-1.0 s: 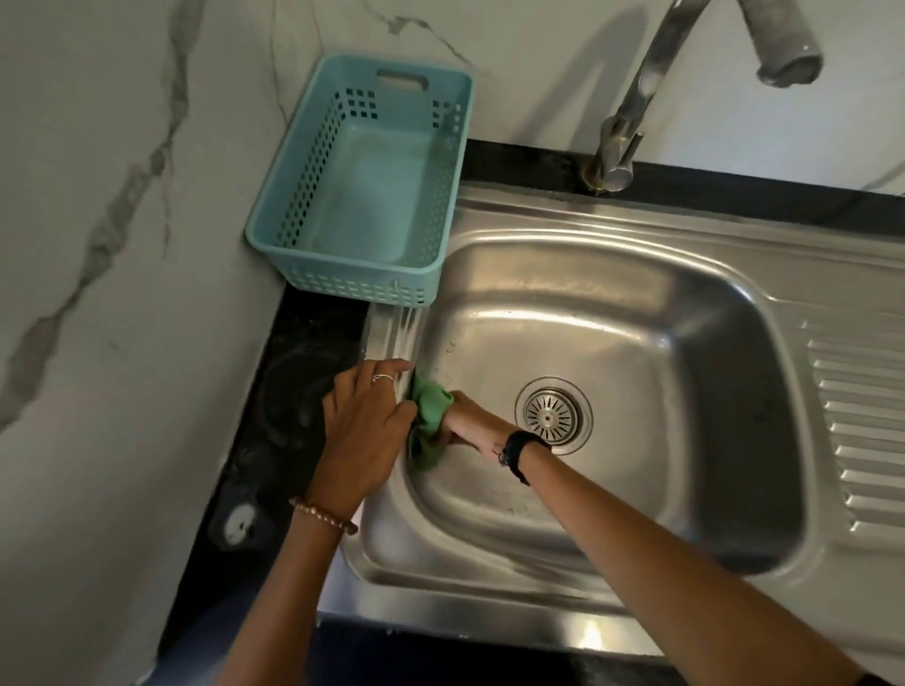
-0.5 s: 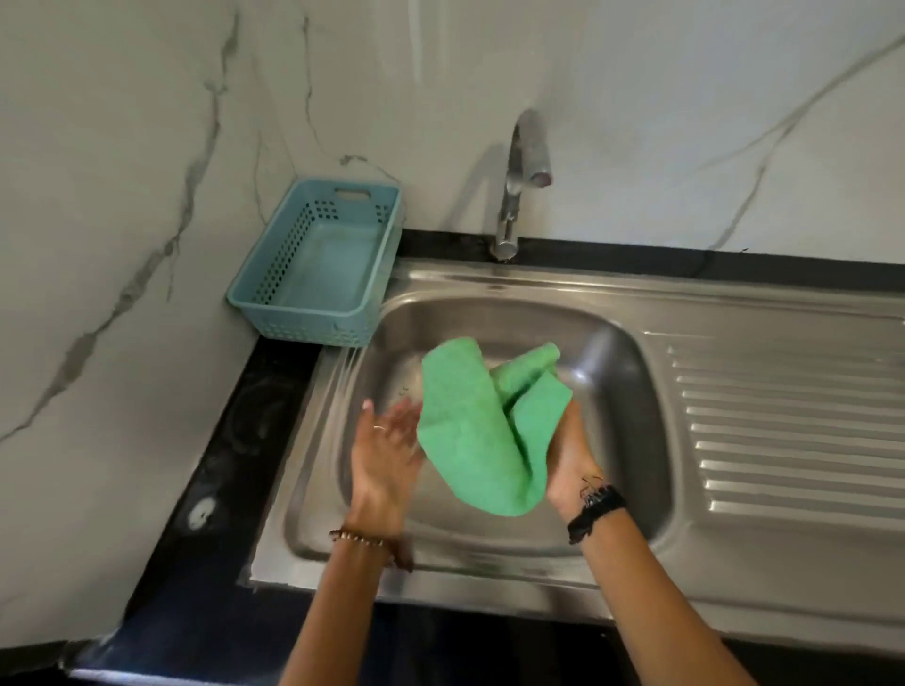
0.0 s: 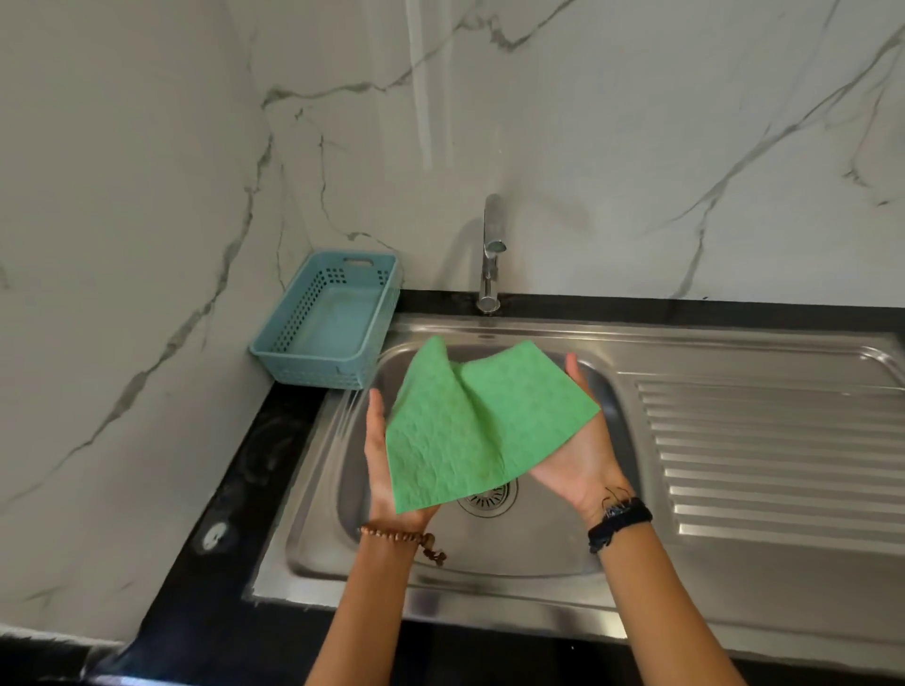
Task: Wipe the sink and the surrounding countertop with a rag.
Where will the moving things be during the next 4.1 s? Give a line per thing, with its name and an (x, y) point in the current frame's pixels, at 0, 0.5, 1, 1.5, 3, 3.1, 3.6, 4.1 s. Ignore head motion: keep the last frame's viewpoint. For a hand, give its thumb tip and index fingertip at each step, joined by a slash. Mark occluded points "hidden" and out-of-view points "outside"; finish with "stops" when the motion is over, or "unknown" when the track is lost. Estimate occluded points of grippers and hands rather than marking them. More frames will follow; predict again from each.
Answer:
green cleaning cloth: (481, 419) (470, 430) (481, 421) (484, 433) (470, 431) (462, 452) (341, 297) (339, 330)
left hand: (384, 393)/(438, 379) (427, 391)/(457, 388) (439, 372)/(440, 363) (454, 422)/(460, 390) (441, 459)/(412, 387) (430, 461)/(427, 399) (304, 317)/(318, 264) (318, 345)/(331, 322)
right hand: (563, 356)/(493, 369) (529, 392)/(503, 380) (492, 397)/(479, 363) (497, 385)/(495, 366) (490, 437)/(472, 387) (479, 445)/(467, 396) (353, 309)/(363, 252) (347, 312)/(355, 312)

